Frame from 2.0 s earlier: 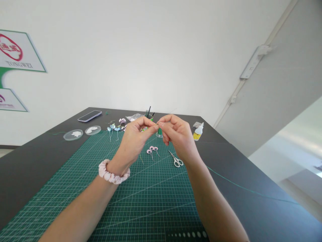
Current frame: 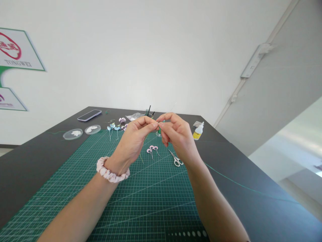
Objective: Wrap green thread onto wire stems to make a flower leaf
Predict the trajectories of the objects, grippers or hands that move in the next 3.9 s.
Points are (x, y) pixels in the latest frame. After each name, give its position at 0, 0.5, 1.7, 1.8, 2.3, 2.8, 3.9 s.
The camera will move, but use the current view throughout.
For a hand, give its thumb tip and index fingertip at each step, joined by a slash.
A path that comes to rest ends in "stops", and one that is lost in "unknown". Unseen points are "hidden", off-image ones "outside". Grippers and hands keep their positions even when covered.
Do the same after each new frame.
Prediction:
green thread-wrapped leaf on wire stem: (157, 124) (157, 124) (156, 123) (156, 123) (146, 128) (150, 129) (147, 143)
left hand: (159, 123)/(157, 128) (159, 124)/(157, 128) (156, 123)/(156, 127) (156, 123)/(156, 127) (153, 123)/(154, 128) (157, 124)/(157, 131) (162, 129)/(160, 138)
right hand: (159, 123)/(158, 124) (158, 123)/(157, 124) (160, 124)/(160, 124) (159, 123)/(161, 125) (158, 123)/(161, 127) (161, 121)/(164, 126) (160, 125)/(163, 131)

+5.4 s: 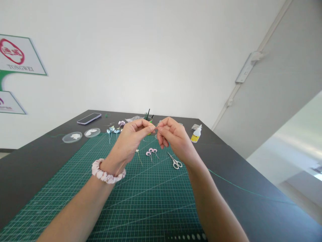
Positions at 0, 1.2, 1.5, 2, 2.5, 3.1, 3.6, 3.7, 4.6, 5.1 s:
green thread-wrapped leaf on wire stem: (154, 130) (153, 127) (144, 130) (147, 130) (143, 144) (144, 152) (147, 149) (147, 149) (149, 145) (148, 146)
left hand: (157, 127)/(154, 132) (154, 126)/(154, 129) (152, 126)/(153, 129) (155, 127)/(156, 132) (159, 131)/(158, 143) (162, 136)/(158, 144) (161, 131)/(157, 138) (161, 132)/(157, 138) (159, 132)/(156, 137) (160, 131)/(157, 135)
right hand: (157, 128)/(159, 130) (156, 127)/(158, 131) (156, 125)/(158, 130) (156, 122)/(160, 131) (159, 129)/(162, 137) (159, 130)/(162, 141) (160, 129)/(162, 138) (159, 129)/(161, 138) stops

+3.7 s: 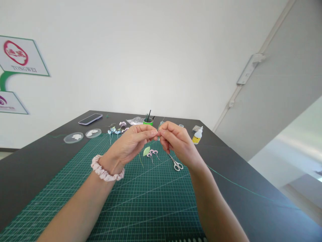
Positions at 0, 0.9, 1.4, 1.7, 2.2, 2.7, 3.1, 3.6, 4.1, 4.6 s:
green thread-wrapped leaf on wire stem: (147, 150) (149, 146) (148, 147) (148, 147) (149, 145) (147, 146) (146, 145) (147, 134) (147, 133) (146, 149)

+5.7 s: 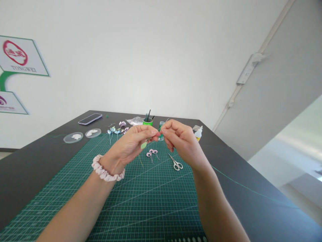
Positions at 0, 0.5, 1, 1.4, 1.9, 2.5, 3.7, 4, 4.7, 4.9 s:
green thread-wrapped leaf on wire stem: (144, 145) (144, 143) (158, 132) (146, 132) (146, 132) (149, 134) (146, 151) (148, 151) (147, 145) (147, 147)

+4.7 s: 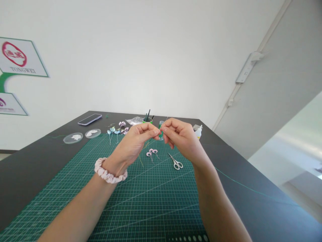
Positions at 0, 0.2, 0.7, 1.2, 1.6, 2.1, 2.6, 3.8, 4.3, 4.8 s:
green thread-wrapped leaf on wire stem: (147, 143) (147, 146) (148, 135) (157, 146) (143, 175) (152, 168) stops
left hand: (162, 131)/(159, 138) (163, 131)/(159, 138) (161, 133)/(158, 140) (159, 145)/(157, 151) (156, 163)/(153, 170) (155, 170)/(152, 176) (154, 171)/(151, 175) stops
right hand: (161, 127)/(161, 134) (160, 128)/(161, 134) (160, 128)/(163, 135) (157, 140)/(162, 148) (155, 160)/(156, 165) (154, 167)/(155, 172) stops

